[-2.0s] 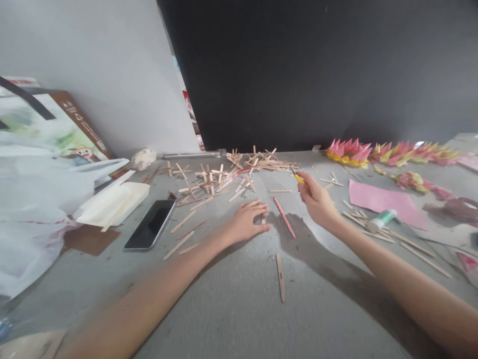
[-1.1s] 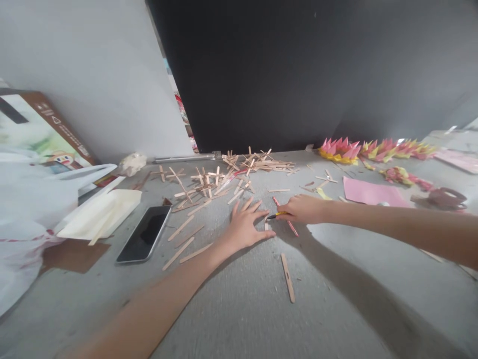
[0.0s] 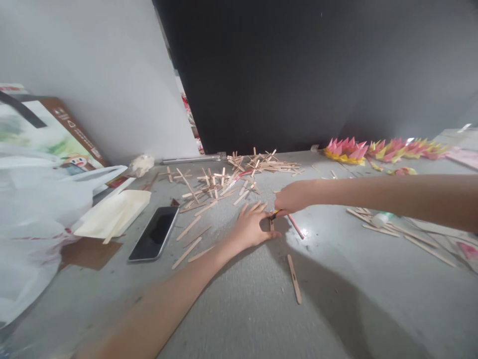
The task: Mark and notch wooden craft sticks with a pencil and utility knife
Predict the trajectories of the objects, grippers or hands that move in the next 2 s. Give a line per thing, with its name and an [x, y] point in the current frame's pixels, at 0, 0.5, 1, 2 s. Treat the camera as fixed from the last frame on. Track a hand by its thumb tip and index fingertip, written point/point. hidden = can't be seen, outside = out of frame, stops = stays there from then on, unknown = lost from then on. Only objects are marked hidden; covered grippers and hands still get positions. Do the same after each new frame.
left hand: [283, 237]/[276, 214] [284, 237]/[275, 216] [280, 237]/[276, 215] [259, 235]/[262, 222]
right hand: [278, 216]/[286, 213] [277, 217]/[285, 215] [277, 216]/[280, 218] [271, 220]/[272, 219]

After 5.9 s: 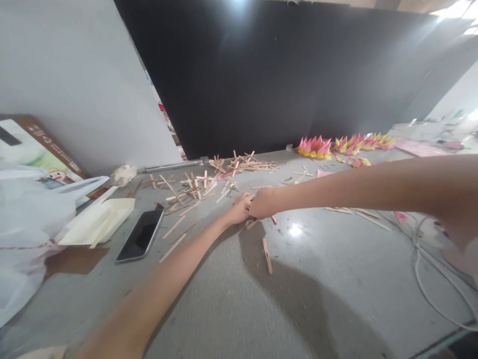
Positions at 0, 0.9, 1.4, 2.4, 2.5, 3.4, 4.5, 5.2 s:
yellow and black utility knife: hidden [256, 220] [257, 213] [260, 197] [261, 192] [269, 191] [268, 191] [265, 197]
wooden craft stick: hidden [248, 228] [247, 218] [247, 196] [246, 192] [253, 194] [253, 198] [248, 199]
wooden craft stick with slot: [267, 255] [267, 255] [272, 255] [280, 261] stops
right hand: [255, 221]/[251, 216] [263, 218]/[264, 219] unknown

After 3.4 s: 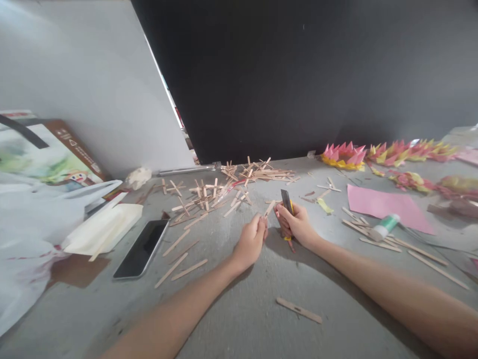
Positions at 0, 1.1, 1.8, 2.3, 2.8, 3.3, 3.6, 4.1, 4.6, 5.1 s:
yellow and black utility knife: [288, 209] [287, 210] [283, 216] [287, 204] [285, 236] [284, 237] stops
wooden craft stick: [268, 211] [267, 217] [262, 217] [271, 247] [269, 248] [271, 249] stops
left hand: [266, 217]/[265, 232] [265, 215]/[263, 231] [254, 209]/[253, 223] [272, 234]/[264, 231] [275, 234]/[273, 230] stops
right hand: [278, 206]/[279, 213] [276, 209]/[280, 215] [271, 216]/[275, 219] [280, 207]/[288, 218] [283, 241]/[294, 239] stops

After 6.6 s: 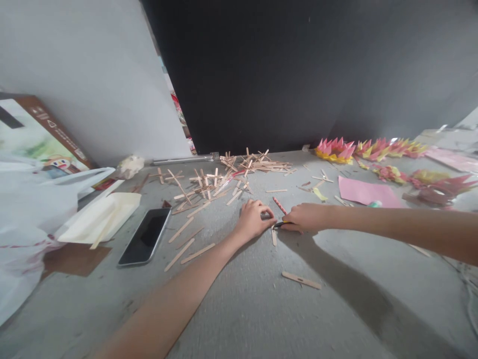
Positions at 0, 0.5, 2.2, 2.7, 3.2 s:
yellow and black utility knife: [284, 223] [277, 222] hidden hidden [272, 230]
wooden craft stick: [274, 234] [275, 234] [271, 230] [271, 230] [263, 237]
left hand: [277, 221]/[273, 218] [275, 220]/[272, 218] [249, 222]/[269, 223] [252, 224]/[273, 227] [247, 234]/[264, 241]

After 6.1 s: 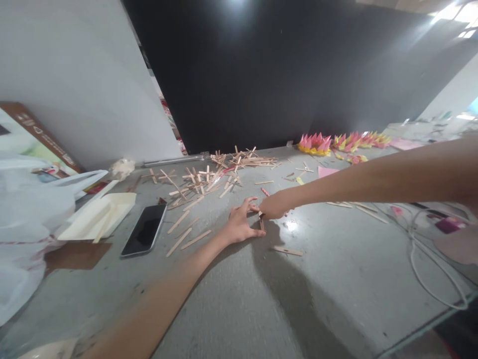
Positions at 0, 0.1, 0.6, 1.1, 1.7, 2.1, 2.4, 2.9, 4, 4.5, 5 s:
yellow and black utility knife: [264, 215] [281, 211] [271, 213] [262, 215] [264, 215] [264, 214] [270, 213] [280, 213] hidden [265, 210] [267, 186]
wooden craft stick: [261, 222] [261, 222] [261, 221] [262, 223] [262, 223] [261, 223] [261, 222] [261, 223] [261, 222] [259, 215] [256, 211]
left hand: [265, 237]/[259, 200] [265, 236]/[259, 200] [265, 236]/[259, 200] [266, 237]/[260, 201] [266, 238]/[260, 200] [266, 238]/[259, 200] [265, 237]/[259, 199] [266, 238]/[259, 200] [265, 237]/[260, 202] [264, 231]/[257, 201] [258, 212]/[251, 216]
right hand: [265, 219]/[273, 219] [265, 219]/[279, 220] [275, 212]/[276, 217] [265, 220]/[269, 220] [265, 219]/[276, 220] [266, 220]/[278, 219] [274, 214]/[276, 219] [267, 219]/[280, 222] [270, 219]/[274, 221] [265, 213]/[270, 212] [266, 188]/[270, 196]

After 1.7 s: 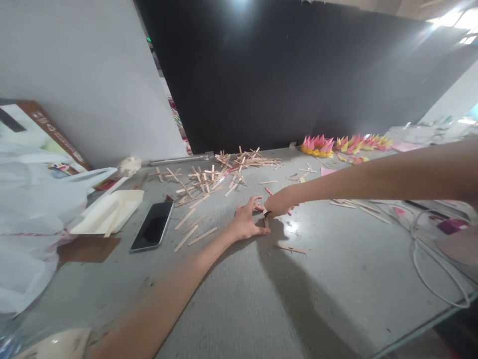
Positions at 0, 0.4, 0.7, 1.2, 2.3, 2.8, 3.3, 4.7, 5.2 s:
yellow and black utility knife: [269, 213] [269, 213] [274, 212] [284, 211] hidden [269, 209] [272, 186] [271, 192] [270, 193]
wooden craft stick: [267, 221] [266, 221] [265, 220] [266, 221] [265, 220] [264, 214] [261, 210] [254, 185] [254, 187]
left hand: [270, 236]/[264, 199] [270, 236]/[264, 199] [270, 235]/[263, 198] [270, 236]/[263, 199] [269, 235]/[264, 201] [268, 229]/[262, 200] [263, 211]/[255, 214] [261, 188]/[256, 190] [262, 190]/[254, 185]
right hand: [269, 218]/[280, 219] [270, 218]/[282, 218] [278, 213]/[280, 217] [271, 218]/[284, 220] [275, 217]/[278, 220] [269, 212]/[274, 211] [270, 188]/[274, 196] [274, 195]/[265, 188] [273, 195]/[265, 188]

